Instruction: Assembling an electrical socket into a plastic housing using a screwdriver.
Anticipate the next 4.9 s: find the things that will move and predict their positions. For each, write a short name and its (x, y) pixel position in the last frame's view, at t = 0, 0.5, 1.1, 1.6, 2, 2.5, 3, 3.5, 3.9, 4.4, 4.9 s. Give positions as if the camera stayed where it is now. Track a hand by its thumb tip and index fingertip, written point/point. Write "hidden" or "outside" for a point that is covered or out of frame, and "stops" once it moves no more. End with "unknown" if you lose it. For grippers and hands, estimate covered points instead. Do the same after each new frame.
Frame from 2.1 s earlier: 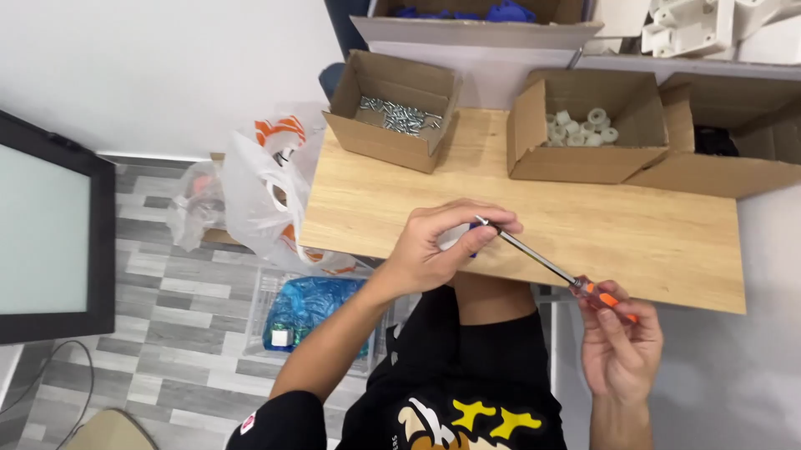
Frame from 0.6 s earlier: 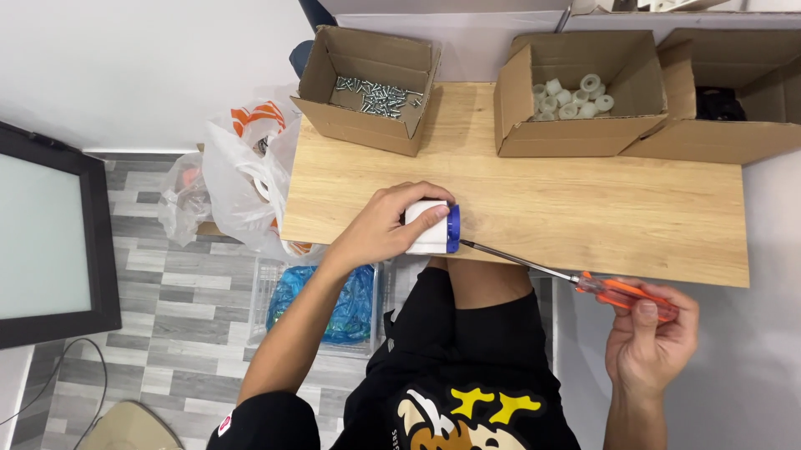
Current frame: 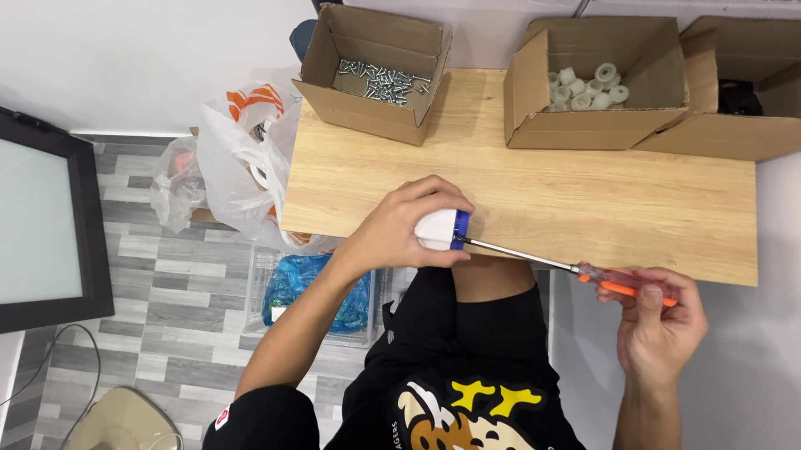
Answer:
orange-handled screwdriver: (578, 270) (577, 270) (573, 273) (580, 265) (583, 267) (581, 272) (576, 278) (574, 278) (578, 279) (580, 290) (580, 294)
right hand: (651, 285)/(641, 276) (633, 280)/(626, 277) (629, 277)/(605, 270) (614, 298)/(634, 268) (618, 295)/(633, 275) (623, 287)/(617, 271) (625, 285)/(604, 281) (627, 292)/(605, 279) (613, 312)/(621, 321) (610, 324)/(617, 305) (618, 320)/(620, 301)

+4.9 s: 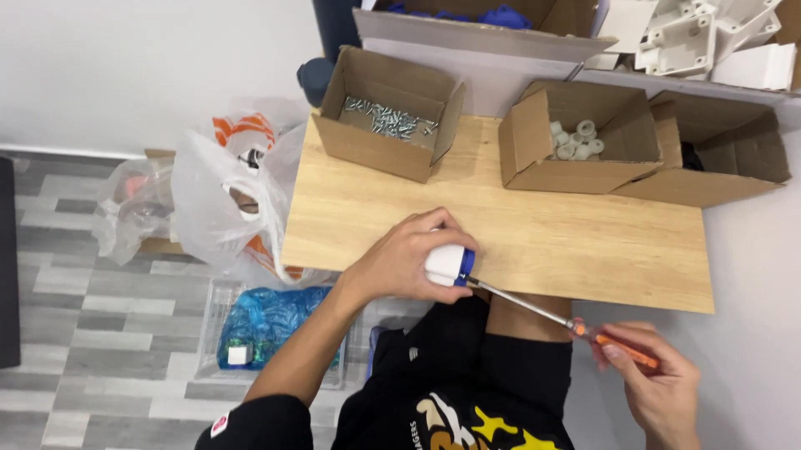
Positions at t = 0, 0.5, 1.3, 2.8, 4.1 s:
orange-handled screwdriver: (571, 324) (570, 321) (581, 315) (547, 233) (532, 195)
white plastic housing: (444, 264) (439, 266) (448, 257) (438, 227) (465, 248)
blue electrical socket: (467, 266) (462, 267) (474, 259) (463, 222) (490, 238)
left hand: (469, 294)/(478, 252) (464, 295)/(472, 253) (480, 275)/(484, 243) (411, 204)/(408, 194) (476, 292)/(485, 227)
right hand: (607, 347)/(607, 329) (603, 342)/(603, 321) (610, 346)/(626, 334) (579, 266)/(597, 255) (484, 288)/(490, 236)

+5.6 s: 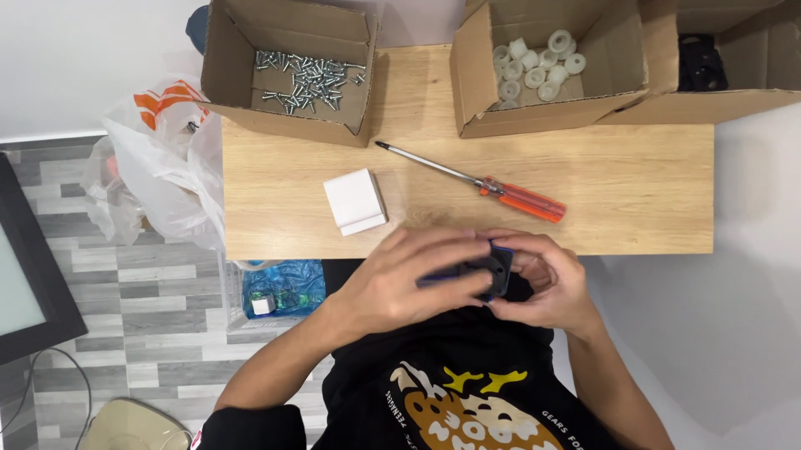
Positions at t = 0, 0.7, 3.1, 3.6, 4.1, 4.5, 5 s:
orange-handled screwdriver: (478, 183) (478, 183) (478, 183) (481, 185) (520, 259) (513, 263) (512, 264)
blue electrical socket: (482, 274) (567, 283) (426, 183) (422, 183) (415, 175) stops
black gasket: (493, 270) (736, 183) hidden hidden hidden hidden hidden
left hand: (483, 296)/(487, 274) (689, 197)/(715, 179) (422, 193)/(439, 149) (423, 188)/(430, 159) (410, 180)/(415, 159) stops
right hand: (486, 303)/(501, 239) (529, 309)/(563, 263) unknown

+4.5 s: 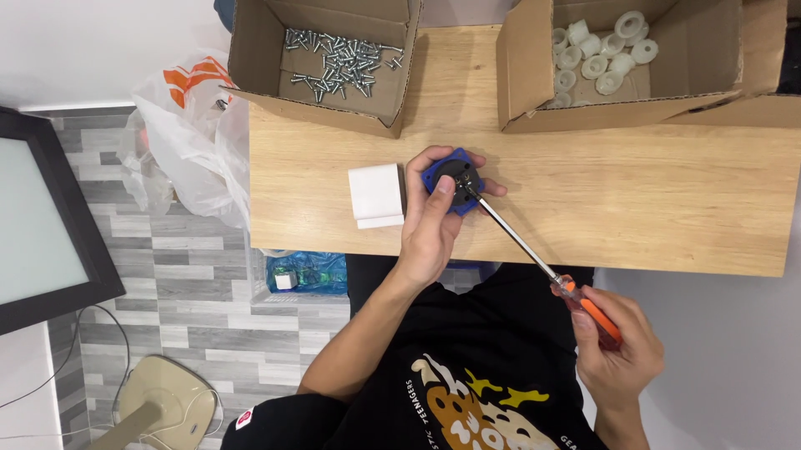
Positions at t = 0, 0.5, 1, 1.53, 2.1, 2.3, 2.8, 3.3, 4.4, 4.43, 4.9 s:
orange-handled screwdriver: (552, 276) (551, 278) (526, 290) (519, 298) (518, 295) (520, 298) (520, 297) (511, 298) (511, 305) stops
blue electrical socket: (453, 181) (452, 182) (453, 187) (460, 191) (455, 193) (458, 194) (461, 194) (462, 193) (463, 199) (464, 200) (463, 193)
left hand: (447, 182)/(450, 158) (445, 181)/(448, 159) (448, 190)/(452, 168) (456, 193)/(461, 173) (448, 193)/(454, 172) (452, 196)/(457, 173) (458, 198)/(462, 174) (460, 198)/(464, 175) (460, 205)/(465, 179) (462, 205)/(466, 179) (457, 197)/(467, 174)
right hand: (579, 309)/(589, 295) (577, 311)/(586, 296) (561, 309)/(517, 317) (539, 328)/(513, 313) (526, 334)/(526, 311) (543, 329)/(513, 314) (508, 336)/(526, 300) (513, 333)/(518, 300) (527, 333)/(495, 315) (528, 334)/(496, 315) (526, 338)/(502, 309)

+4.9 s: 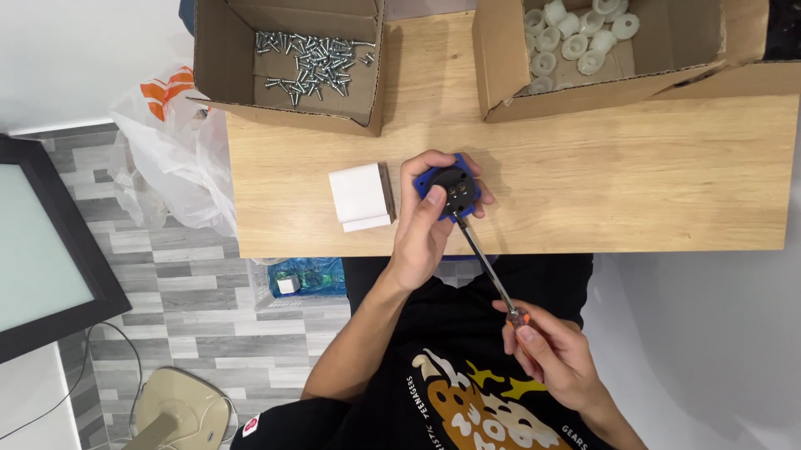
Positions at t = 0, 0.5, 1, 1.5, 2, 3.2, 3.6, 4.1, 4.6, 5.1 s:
orange-handled screwdriver: (506, 301) (507, 292) (501, 306) (499, 304) (499, 316) (568, 224) (554, 179) (552, 186) (555, 188) (545, 188)
blue electrical socket: (447, 188) (448, 185) (451, 192) (446, 190) (448, 202) (398, 289) (376, 293) (353, 255) (406, 306) (387, 136)
left hand: (440, 192)/(450, 167) (441, 191)/(450, 168) (442, 196)/(453, 176) (435, 195)/(444, 175) (442, 205)/(451, 185) (427, 307)/(363, 287) (402, 288)/(337, 326) (382, 281)/(287, 247) (431, 348)/(329, 253) (402, 160)/(359, 137)
right hand: (524, 329)/(499, 300) (521, 320)/(505, 290) (520, 324)/(485, 324) (500, 336)/(509, 315) (519, 331)/(497, 344) (576, 229)/(581, 210) (560, 193)/(566, 166) (556, 197)/(561, 172) (557, 197)/(562, 174) (549, 198)/(555, 176)

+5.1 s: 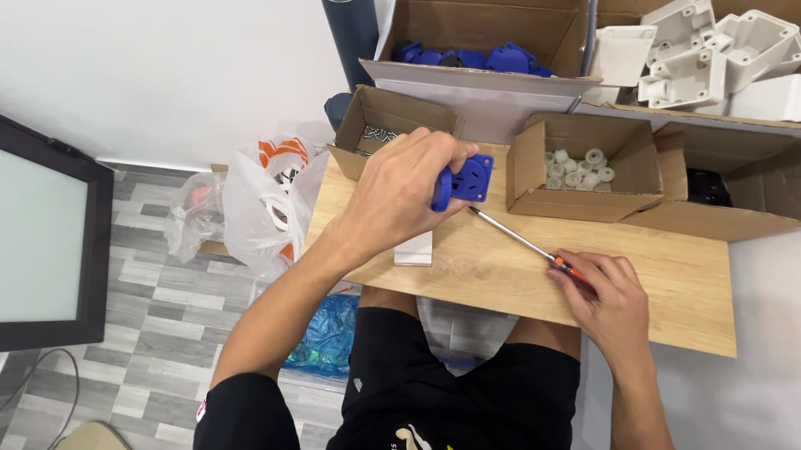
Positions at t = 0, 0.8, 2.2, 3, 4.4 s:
orange-handled screwdriver: (551, 259) (552, 260) (550, 256) (566, 250) (566, 250)
white plastic housing: (413, 246) (413, 246) (463, 273) (624, 264) (703, 101)
blue electrical socket: (466, 180) (467, 106) hidden hidden hidden
left hand: (465, 202)/(456, 171) (487, 136)/(458, 77) (470, 306)/(465, 244) (476, 363)/(474, 339) (428, 290)/(420, 279)
right hand: (552, 271)/(558, 254) (555, 270)/(561, 255) (565, 264)/(576, 246) (585, 289)/(646, 223) (689, 123)/(747, 78)

